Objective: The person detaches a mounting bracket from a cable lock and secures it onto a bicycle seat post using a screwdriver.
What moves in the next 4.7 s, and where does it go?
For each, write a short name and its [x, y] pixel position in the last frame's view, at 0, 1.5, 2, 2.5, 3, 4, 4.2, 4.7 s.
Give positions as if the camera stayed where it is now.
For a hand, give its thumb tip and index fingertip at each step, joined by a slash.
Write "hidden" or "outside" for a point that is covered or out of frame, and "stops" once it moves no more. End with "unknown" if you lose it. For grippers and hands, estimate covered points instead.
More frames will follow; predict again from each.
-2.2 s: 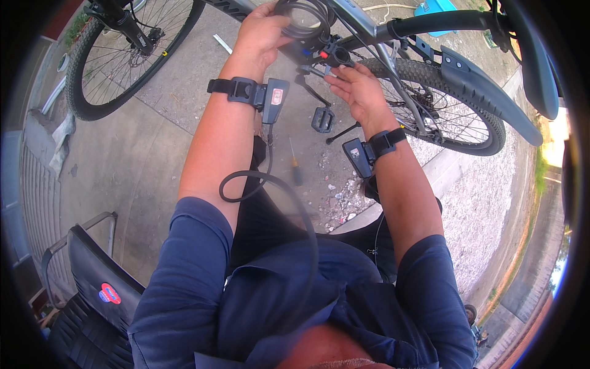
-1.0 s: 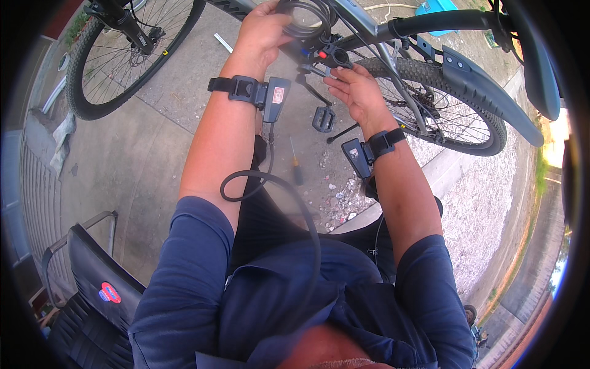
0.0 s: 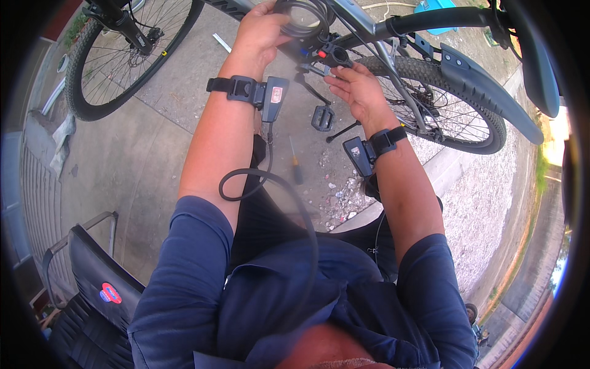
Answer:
black coiled cable lock: hidden [307, 22] [314, 34] [332, 42] [399, 15] [377, 10] stops
black mounting bracket with red button: [335, 54] [340, 58] [358, 78] [390, 94] [467, 51] [451, 55] stops
small black-headed keys: hidden hidden [315, 93] [337, 118] hidden hidden hidden hidden
right hand: [338, 68]/[341, 64] [347, 59]/[341, 63] [360, 81]/[355, 74] [393, 106]/[388, 82] [466, 55]/[469, 42] [469, 68]/[465, 49] [467, 68]/[464, 51] [468, 69]/[462, 54]

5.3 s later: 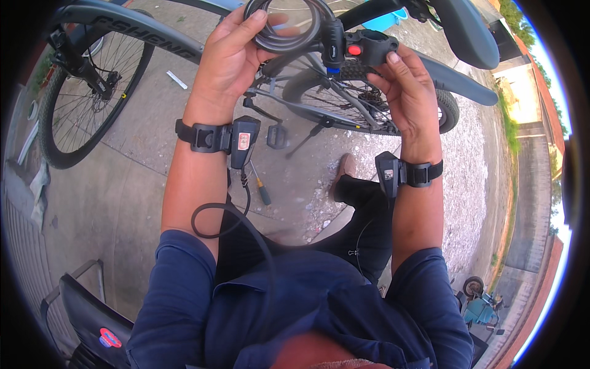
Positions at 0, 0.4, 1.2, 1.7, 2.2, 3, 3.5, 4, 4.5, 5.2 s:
black coiled cable lock: [293, 26] [298, 28] [301, 34] [300, 33] [306, 27] [359, 20] [355, 15] [308, 7] [331, 21] [379, 59]
black mounting bracket with red button: [372, 48] [380, 57] [387, 64] [385, 61] [379, 61] [401, 48] [399, 45] [385, 59] [372, 87] [341, 117]
left hand: [256, 14]/[276, 5] [259, 9]/[280, 2] [265, 15]/[279, 0] [265, 16]/[279, 1] [257, 10]/[278, 1] [352, 86]/[356, 80] [350, 74]/[357, 74] [338, 61]/[351, 51] [339, 82]/[347, 51] [330, 105]/[339, 76]
right hand: [391, 57]/[386, 42] [365, 67]/[370, 42] [360, 74]/[374, 50] [358, 72]/[373, 50] [361, 64]/[367, 49] [409, 45]/[394, 35] [407, 42]/[394, 30] [370, 61]/[376, 38] [384, 47]/[385, 18] [418, 75]/[412, 35]

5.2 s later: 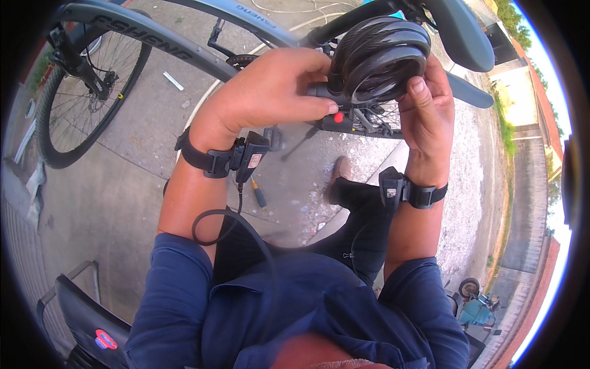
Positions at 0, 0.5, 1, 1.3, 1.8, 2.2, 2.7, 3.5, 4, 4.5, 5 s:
black coiled cable lock: [376, 63] [390, 87] [391, 64] [390, 64] [402, 64] [410, 68] [411, 67] [387, 60] [386, 51] [359, 56] [356, 56]
black mounting bracket with red button: [337, 120] [347, 48] [333, 108] [367, 133] [380, 132] [384, 132] [384, 130] [375, 130] [376, 119] [377, 128] [378, 125]
small black-headed keys: hidden hidden hidden [330, 97] [345, 98] [341, 103] [335, 89] hidden hidden hidden hidden
left hand: [327, 108]/[336, 79] [330, 76]/[335, 49] [342, 88]/[333, 60] [360, 107]/[355, 86] [350, 105]/[349, 106] [331, 101]/[340, 103] [360, 105]/[356, 85] [366, 106]/[359, 100] [361, 94]/[359, 77] [365, 115]/[365, 105] [366, 113]/[364, 103]
right hand: [415, 79]/[409, 39] [399, 84]/[427, 59] [410, 64]/[397, 49] [401, 65]/[392, 58] [411, 67]/[404, 57] [414, 71]/[406, 60] [412, 70]/[403, 60] [399, 58]/[391, 50] [366, 111]/[363, 94] [365, 129]/[357, 110] [365, 125]/[360, 110]

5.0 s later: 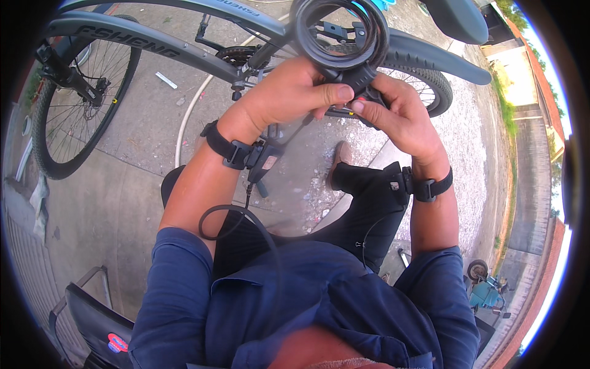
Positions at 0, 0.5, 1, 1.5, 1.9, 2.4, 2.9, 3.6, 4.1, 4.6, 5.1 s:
black coiled cable lock: [340, 36] [336, 34] [334, 32] [334, 32] [333, 33] [332, 32] [308, 18] [76, 269] [123, 367] [129, 359] [132, 364]
black mounting bracket with red button: [371, 105] [372, 98] [374, 97] [372, 97] [371, 100] [379, 96] [409, 88] [285, 110] [209, 130] [220, 124] [240, 109]
left hand: [356, 93]/[354, 84] [352, 90]/[351, 80] [354, 89]/[353, 79] [351, 88]/[351, 80] [353, 88]/[351, 84] [351, 89]/[348, 86] [328, 64]/[328, 70] [96, 275]/[101, 266] [116, 356]/[123, 350] [138, 357]/[146, 363] [147, 358]/outside
right hand: [356, 107]/[350, 91] [355, 106]/[351, 87] [361, 103]/[356, 84] [359, 104]/[350, 80] [358, 109]/[353, 91] [366, 99]/[359, 79] [401, 85]/[391, 72] [276, 102]/[259, 85] [183, 126]/[180, 106] [195, 116]/[189, 98] [220, 95]/[206, 87]

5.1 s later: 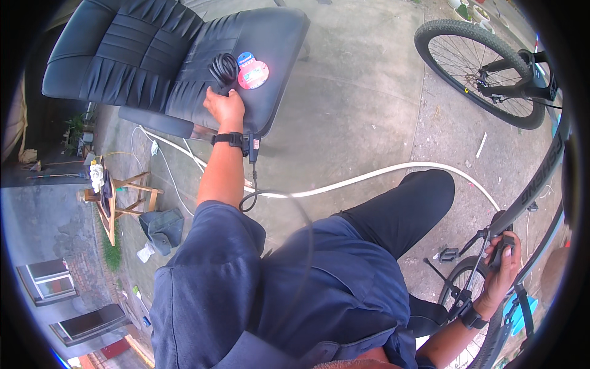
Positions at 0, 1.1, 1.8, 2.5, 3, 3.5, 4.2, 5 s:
black coiled cable lock: [223, 70] [213, 73] [207, 82] stops
black mounting bracket with red button: [500, 251] [503, 245] [502, 233] [499, 224] [494, 207] [495, 264] [482, 310] [487, 317]
left hand: [232, 92]/[209, 90] [214, 88]/[201, 85] [212, 96]/[192, 91] [235, 72]/[235, 65] [250, 67]/[253, 62] [480, 254]/[485, 243] [477, 310]/[488, 294] [479, 318]/[484, 314]
right hand: [510, 247]/[507, 231] [514, 244]/[511, 223] [519, 233]/[511, 214] [515, 225]/[507, 206] [509, 217]/[499, 189] [497, 274]/[503, 250] [482, 323]/[493, 299] [484, 322]/[492, 306]

